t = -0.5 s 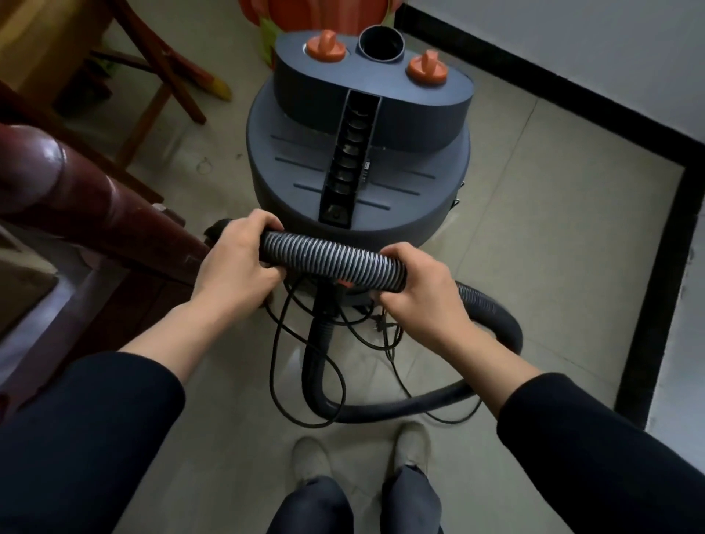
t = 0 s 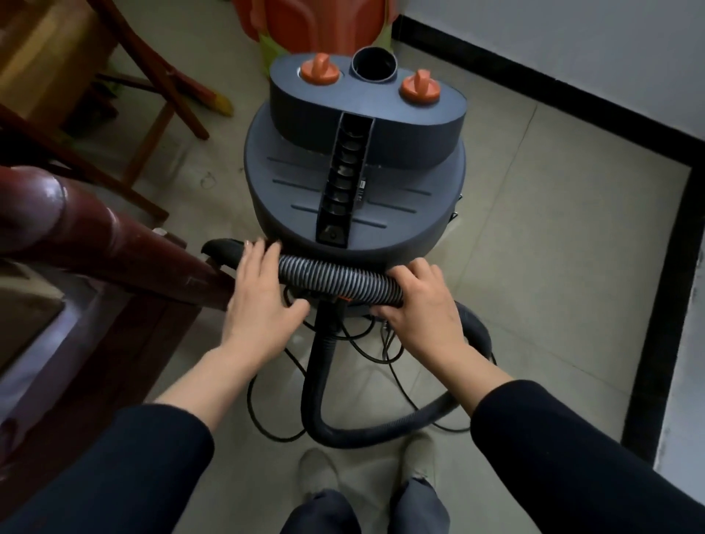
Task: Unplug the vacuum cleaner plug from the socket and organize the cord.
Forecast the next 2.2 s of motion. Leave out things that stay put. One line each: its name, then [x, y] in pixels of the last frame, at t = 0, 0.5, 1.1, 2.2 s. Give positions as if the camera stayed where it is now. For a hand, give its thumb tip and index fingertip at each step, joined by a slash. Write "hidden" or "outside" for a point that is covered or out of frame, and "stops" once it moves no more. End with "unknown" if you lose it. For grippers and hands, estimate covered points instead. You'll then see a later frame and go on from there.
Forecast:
gray canister vacuum cleaner: [355, 167] [355, 167] [325, 113] [230, 4]
black ribbed vacuum hose: [337, 281] [365, 282] [333, 226] [320, 54]
left hand: [300, 292]/[274, 235] [362, 278]/[294, 209] [333, 221]/[279, 198] [311, 86]/[268, 62]
right hand: [372, 306]/[388, 275] [395, 237]/[436, 196] [351, 179]/[355, 152] [305, 3]/outside

